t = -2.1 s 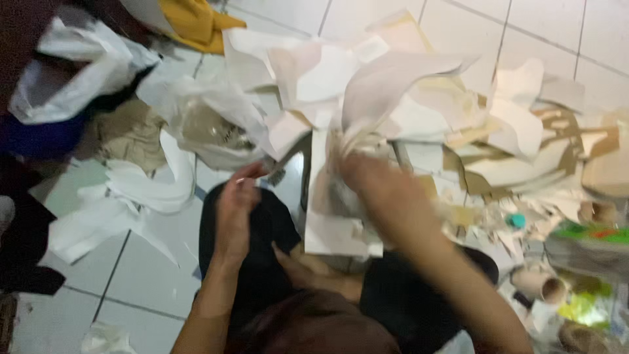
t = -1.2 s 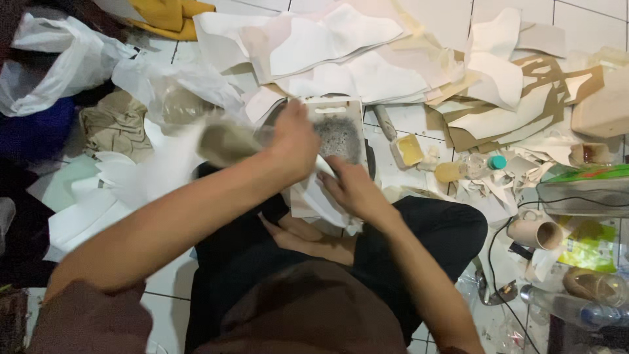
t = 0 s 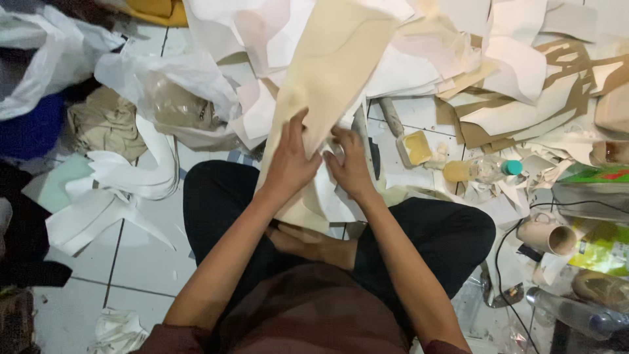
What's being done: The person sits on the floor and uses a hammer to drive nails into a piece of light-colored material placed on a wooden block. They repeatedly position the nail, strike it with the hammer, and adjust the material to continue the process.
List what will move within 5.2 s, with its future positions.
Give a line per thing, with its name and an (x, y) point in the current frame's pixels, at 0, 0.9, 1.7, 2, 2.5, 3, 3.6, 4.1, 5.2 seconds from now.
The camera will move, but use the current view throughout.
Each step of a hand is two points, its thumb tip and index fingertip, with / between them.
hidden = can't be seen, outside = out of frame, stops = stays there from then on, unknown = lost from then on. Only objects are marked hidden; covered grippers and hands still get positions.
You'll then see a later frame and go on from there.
hammer with pale handle: (390, 114) (390, 114) (390, 105) (393, 121) (392, 184) (357, 195) (356, 195) (358, 196) (354, 206)
nail-like metal punch: (303, 127) (305, 134) (311, 133) (310, 136) (310, 185) (307, 178) (305, 187) (306, 191) (323, 194)
cream and white layered sheet: (319, 103) (310, 121) (309, 110) (313, 116) (321, 152) stops
left hand: (318, 154)/(308, 110) (310, 137)/(316, 137) (314, 132)/(324, 143) (314, 135)/(323, 148) (316, 173)/(328, 181) (314, 177)/(320, 176) (315, 186)/(320, 190) (315, 188)/(320, 193) (326, 195)/(327, 198)
right hand: (327, 151)/(332, 132) (338, 143)/(339, 113) (385, 105)/(398, 109) (371, 141)/(379, 143) (372, 200)/(383, 200) (347, 203)/(354, 212) (346, 203)/(352, 211) (346, 202)/(354, 207) (351, 225)/(357, 211)

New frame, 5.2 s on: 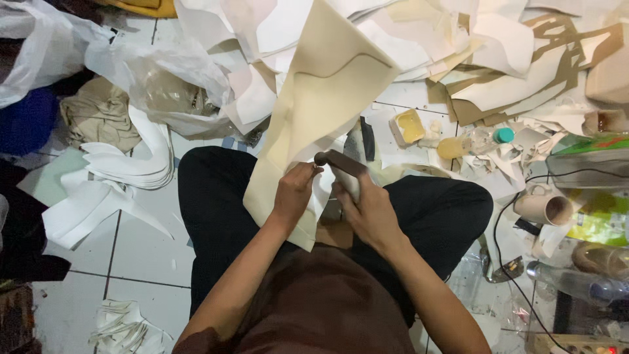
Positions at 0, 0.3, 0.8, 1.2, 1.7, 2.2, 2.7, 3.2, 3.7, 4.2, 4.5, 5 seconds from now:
hammer with pale handle: (346, 177) (347, 180) (342, 180) (345, 179) (347, 181) (347, 180) (345, 201) (401, 134) (398, 162) (362, 193) (370, 193) (324, 207)
nail-like metal punch: (316, 168) (315, 170) (307, 168) (295, 169) (299, 176) (304, 179) (315, 180) (301, 154) (293, 180) (297, 181) (301, 182) (300, 175)
left hand: (318, 170)/(320, 172) (318, 170)/(318, 171) (313, 166)/(314, 170) (302, 170)/(305, 172) (308, 180)/(310, 178) (309, 182)/(314, 180) (311, 181)/(315, 183) (304, 163)/(304, 159) (301, 179)/(305, 177) (300, 181)/(306, 180) (302, 183)/(308, 181) (308, 191)/(315, 194)
right hand: (344, 194)/(349, 180) (338, 191)/(345, 177) (337, 196)/(348, 198) (339, 191)/(348, 193) (338, 192)/(347, 198) (339, 192)/(348, 197) (329, 207)/(329, 192) (392, 147)/(404, 145) (387, 167)/(386, 174) (357, 202)/(365, 176) (364, 205)/(374, 179) (326, 224)/(333, 214)

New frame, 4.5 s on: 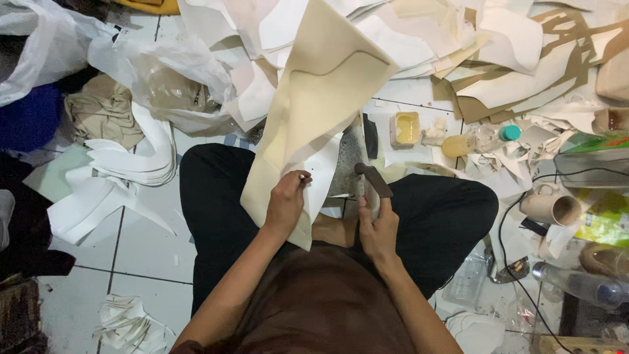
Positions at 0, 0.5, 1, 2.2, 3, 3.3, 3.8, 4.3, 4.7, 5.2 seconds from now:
hammer with pale handle: (371, 191) (324, 204) (402, 141) (390, 147) (390, 147) (390, 147) (390, 147) (390, 147) (390, 145) (399, 138)
nail-like metal punch: (302, 179) (301, 172) (299, 164) (298, 162) (327, 133) (311, 145) (311, 149) (316, 150) (322, 153) (322, 153)
cream and white layered sheet: (307, 126) (309, 132) (306, 127) (297, 209) (299, 196) stops
left hand: (303, 180)/(309, 178) (309, 188)/(316, 191) (303, 169)/(303, 167) (290, 175)/(289, 170) (334, 139)/(331, 138) (324, 148)/(326, 148) (322, 150)/(326, 151) (326, 151)/(328, 154) (329, 154)/(330, 155) (328, 156)/(330, 156)
right hand: (365, 202)/(375, 176) (326, 222)/(334, 211) (393, 154)/(405, 153) (352, 157)/(351, 160) (325, 180)/(352, 136) (326, 181)/(349, 136) (327, 181)/(349, 136) (328, 182)/(349, 136) (381, 151)/(400, 149) (392, 141)/(405, 138)

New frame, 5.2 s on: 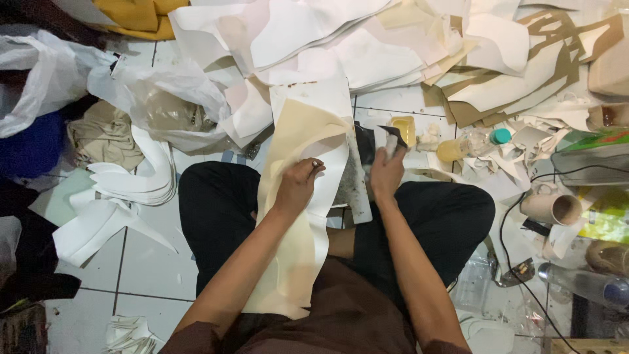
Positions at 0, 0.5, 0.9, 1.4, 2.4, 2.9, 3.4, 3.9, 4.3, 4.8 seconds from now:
hammer with pale handle: (391, 146) (338, 175) (337, 184) (346, 173) (346, 175) (342, 175) (348, 194) (414, 214) (409, 268) (413, 261)
nail-like metal punch: (314, 165) (320, 166) (311, 163) (300, 158) (304, 172) (320, 177) (319, 175) (308, 181) (271, 183) (243, 191)
cream and white layered sheet: (298, 208) (297, 211) (296, 211) (297, 208) (298, 208) (298, 209) (296, 209) (295, 208) (290, 209) (256, 160)
left hand: (321, 168)/(323, 167) (323, 167)/(326, 170) (325, 172)/(327, 173) (309, 163)/(312, 163) (311, 173)/(316, 174) (320, 179)/(321, 179) (317, 178)/(320, 180) (311, 185)/(309, 182) (273, 183)/(275, 180) (240, 190)/(246, 183)
right hand: (384, 149)/(397, 146) (332, 183)/(333, 171) (340, 192)/(337, 196) (342, 177)/(349, 175) (340, 177)/(345, 189) (337, 179)/(347, 192) (338, 210)/(344, 210) (404, 219)/(413, 223) (397, 284)/(421, 282) (285, 185)/(288, 170)

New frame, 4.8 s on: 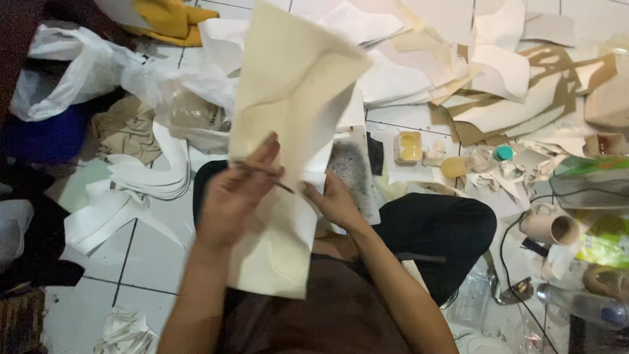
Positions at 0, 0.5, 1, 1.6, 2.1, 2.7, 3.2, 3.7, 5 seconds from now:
nail-like metal punch: (272, 179) (159, 163) (184, 173) (208, 183) (200, 134) (303, 154) (341, 131) (332, 103) (328, 145)
cream and white layered sheet: (285, 152) (201, 170) (166, 246) (161, 233) stops
cream and white layered sheet: (344, 25) (344, 25) (344, 25) (309, 9) outside (330, 191) (324, 183) (317, 189) (326, 160)
left hand: (269, 178)/(275, 172) (156, 160)/(162, 161) (177, 228)/(174, 224) (212, 185)/(214, 189) (209, 137)/(223, 134) (300, 159)/(297, 164) (342, 158)/(332, 142) (324, 138)/(323, 116) (338, 146)/(340, 148)
right hand: (303, 183)/(305, 171) (255, 216)/(231, 181) (341, 73)/(337, 72) (306, 79)/(306, 67) outside (348, 171)/(371, 154) (349, 174)/(339, 168) (329, 179)/(352, 124) (336, 172)/(357, 128)

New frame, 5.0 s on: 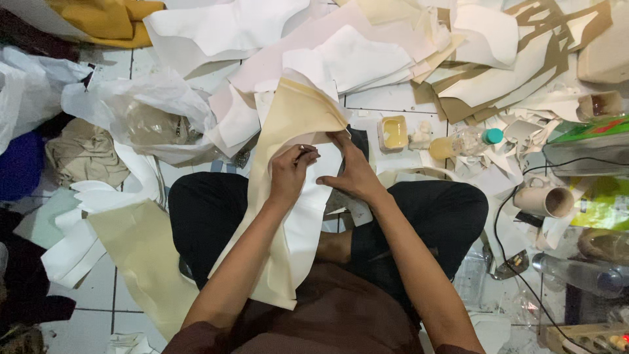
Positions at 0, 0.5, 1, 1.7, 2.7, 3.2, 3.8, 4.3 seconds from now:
hammer with pale handle: hidden hidden hidden (403, 269) (341, 170) (341, 168) (344, 170) (346, 170)
nail-like metal punch: (301, 151) (300, 151) (304, 152) (306, 154) (320, 153) (321, 153) (288, 157) (296, 161)
left hand: (312, 151)/(315, 153) (309, 152)/(315, 152) (310, 152)/(315, 154) (313, 156)/(316, 158) (319, 159)/(321, 160) (320, 158)/(323, 157) (298, 157)/(302, 158) (304, 161)/(309, 162)
right hand: (312, 182)/(329, 130) (313, 181)/(330, 130) (315, 182)/(330, 132) (392, 302)/(412, 275) (339, 185)/(343, 181) (336, 183)/(334, 174) (339, 178)/(345, 178) (343, 176)/(351, 173)

